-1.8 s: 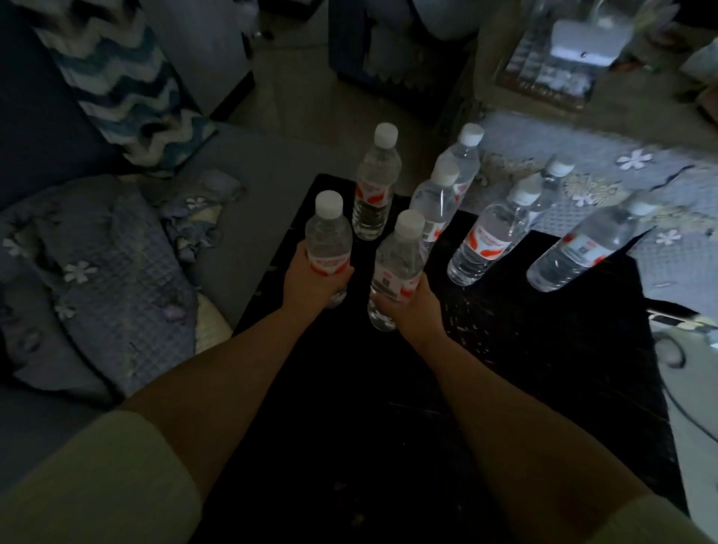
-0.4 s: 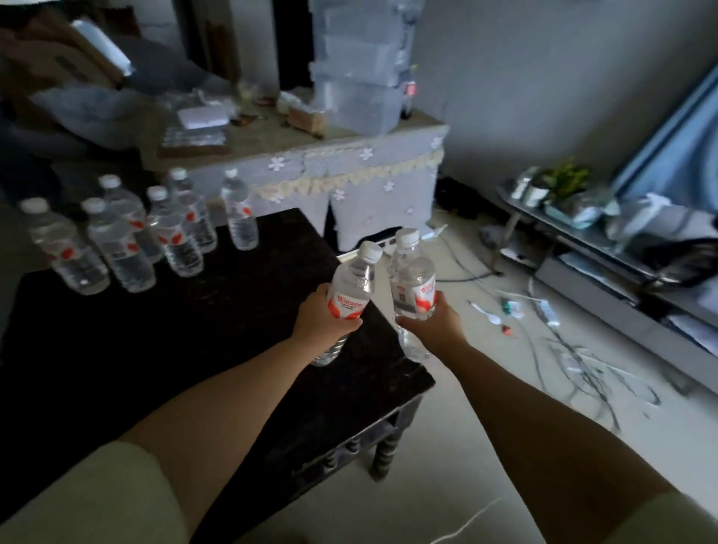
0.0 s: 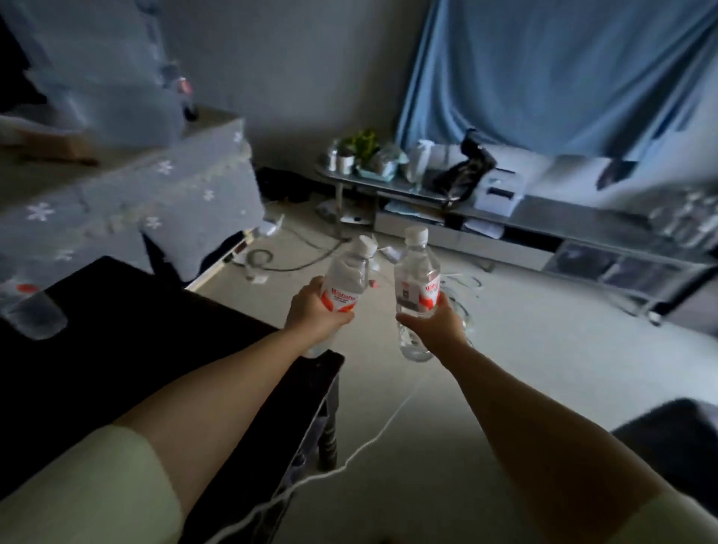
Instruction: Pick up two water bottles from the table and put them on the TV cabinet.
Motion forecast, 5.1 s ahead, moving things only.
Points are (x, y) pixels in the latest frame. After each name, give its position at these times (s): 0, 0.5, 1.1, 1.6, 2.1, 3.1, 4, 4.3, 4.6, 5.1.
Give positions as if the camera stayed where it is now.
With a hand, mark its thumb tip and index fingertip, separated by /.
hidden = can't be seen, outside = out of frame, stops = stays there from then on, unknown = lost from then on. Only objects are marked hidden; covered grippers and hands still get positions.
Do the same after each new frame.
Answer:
clear water bottle with red label: (341, 292) (538, 345) (664, 364) (677, 303) (693, 272) (692, 210) (659, 191) (659, 201) (660, 210) (666, 215)
clear water bottle with red label: (416, 293) (641, 397) outside outside outside outside (701, 196) (697, 214) (692, 227) (687, 236)
left hand: (355, 315)/(334, 289) (555, 374)/(533, 338) (695, 392)/(662, 355) (698, 321)/(675, 297) (709, 282)/(690, 266) (706, 215)/(693, 209) (670, 192)/(657, 188) (670, 203)/(659, 198) (667, 213)/(661, 206) (675, 216)/(665, 210)
right hand: (395, 316)/(420, 295) (601, 408)/(643, 407) outside outside outside outside (687, 198)/(698, 204) (682, 215)/(693, 222) (677, 227)/(688, 234) (675, 233)/(690, 245)

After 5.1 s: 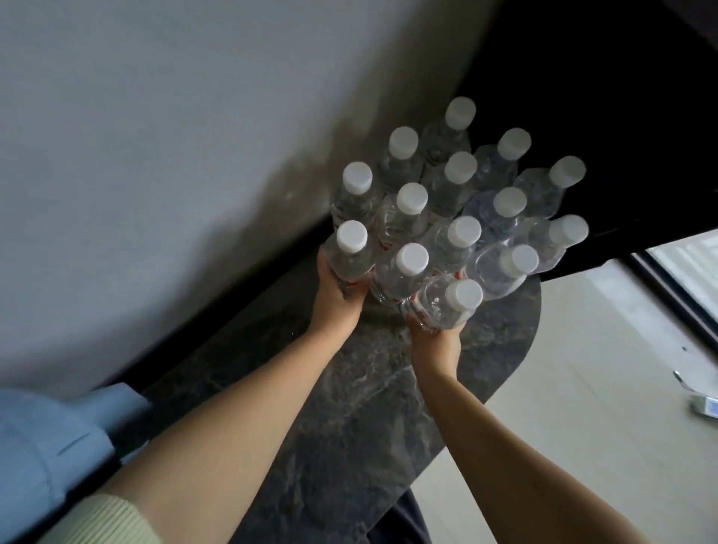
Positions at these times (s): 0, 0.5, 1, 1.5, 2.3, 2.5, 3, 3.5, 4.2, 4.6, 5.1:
left hand: (375, 275)/(333, 241) (362, 301)/(315, 259) (491, 207)/(419, 74) unknown
right hand: (411, 311)/(455, 302) (422, 345)/(481, 324) (582, 289)/(667, 189) unknown

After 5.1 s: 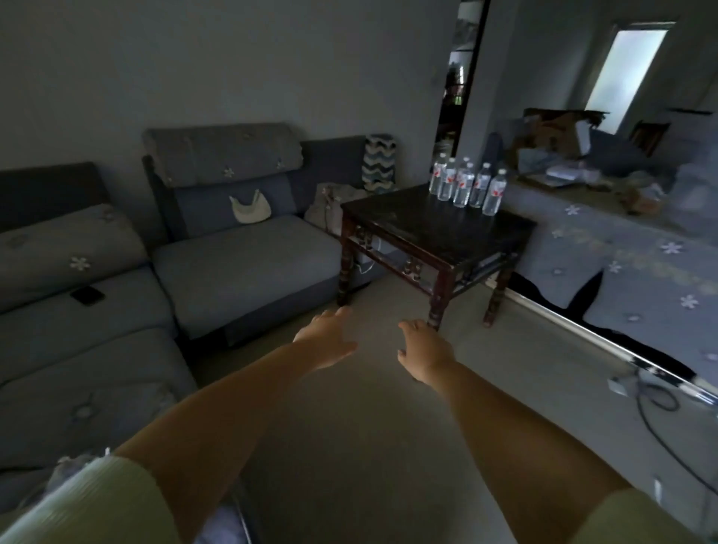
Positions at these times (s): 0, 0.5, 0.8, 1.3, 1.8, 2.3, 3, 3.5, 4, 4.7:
clear water bottle with red label: (463, 186) (463, 186) (463, 186) (463, 186) (463, 186) (463, 186) (466, 187) (464, 193) (450, 206) (472, 213)
clear water bottle with red label: (494, 193) (494, 193) (494, 193) (494, 193) (494, 193) (494, 193) (498, 195) (491, 198) (470, 210) (482, 226)
left hand: (355, 341)/(349, 303) (362, 252)/(350, 233) (374, 241)/(365, 224) (376, 206)/(373, 196) (402, 200)/(405, 193) (437, 193)/(438, 187) (470, 192)/(463, 185) (466, 196)/(462, 193) (452, 207)/(449, 205) (469, 216)/(473, 214)
right hand: (397, 345)/(400, 319) (394, 258)/(395, 242) (400, 245)/(401, 233) (400, 215)/(405, 208) (422, 209)/(431, 203) (458, 200)/(467, 195) (484, 197)/(504, 200) (478, 201)/(490, 205) (458, 212)/(473, 217) (469, 227)/(488, 235)

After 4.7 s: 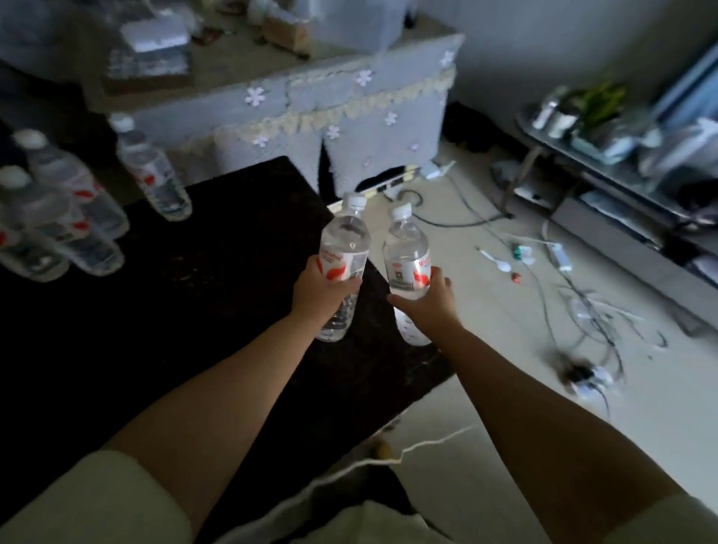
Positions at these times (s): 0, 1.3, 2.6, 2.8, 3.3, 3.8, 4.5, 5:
clear water bottle with red label: (341, 265) outside outside outside outside outside outside outside
clear water bottle with red label: (408, 273) outside outside outside outside outside outside outside
left hand: (361, 281)/(334, 262) outside outside outside outside outside outside outside
right hand: (388, 297)/(421, 273) outside outside outside outside outside outside outside

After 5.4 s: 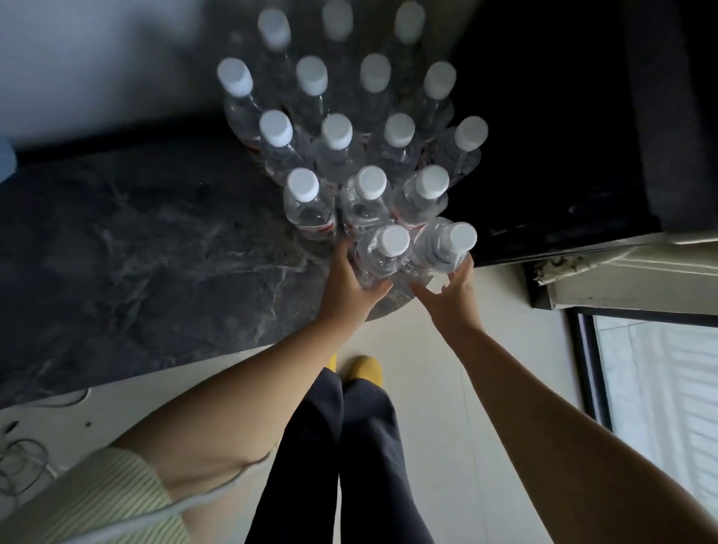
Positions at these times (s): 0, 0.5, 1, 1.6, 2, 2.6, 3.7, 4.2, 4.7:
left hand: (390, 282)/(355, 239) (409, 221)/(369, 144) (199, 238)/(160, 165) outside unknown
right hand: (406, 281)/(448, 249) (465, 251)/(507, 173) (379, 226)/(343, 131) outside unknown

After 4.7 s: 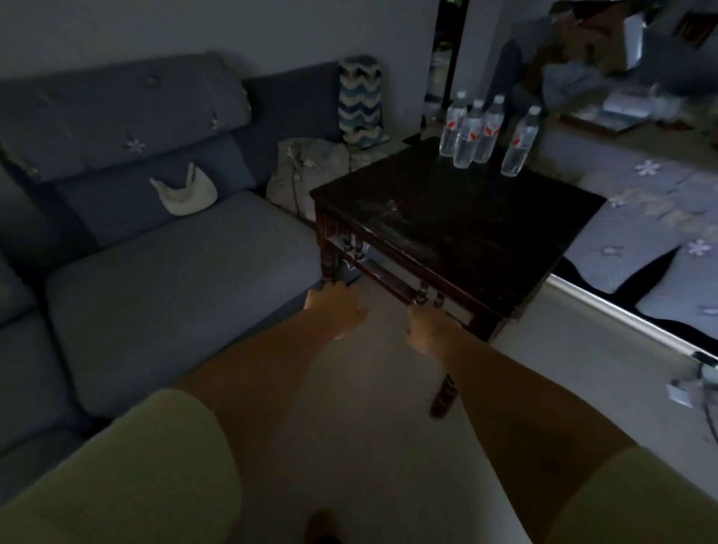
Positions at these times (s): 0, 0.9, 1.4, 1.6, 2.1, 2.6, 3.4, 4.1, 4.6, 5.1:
clear water bottle with red label: (468, 135) (468, 135) (468, 135) (468, 135) (469, 136) (471, 147) (473, 193) (541, 218) (598, 336) outside
clear water bottle with red label: (521, 142) (521, 142) (521, 142) (521, 142) (523, 141) (516, 150) (513, 199) (566, 257) (579, 426) outside
left hand: (364, 304)/(351, 288) (430, 178)/(420, 175) (462, 161)/(453, 160) (471, 148)/(451, 139) (479, 141)/(460, 138) (477, 152)/(465, 150) (478, 197)/(470, 190) (534, 226)/(541, 221) (573, 341)/(601, 342) outside
right hand: (405, 328)/(411, 311) (450, 197)/(458, 194) (492, 178)/(502, 176) (496, 166)/(513, 166) (507, 144)/(533, 148) (501, 153)/(522, 157) (498, 200)/(519, 206) (549, 249)/(575, 273) (569, 400)/(583, 456) outside

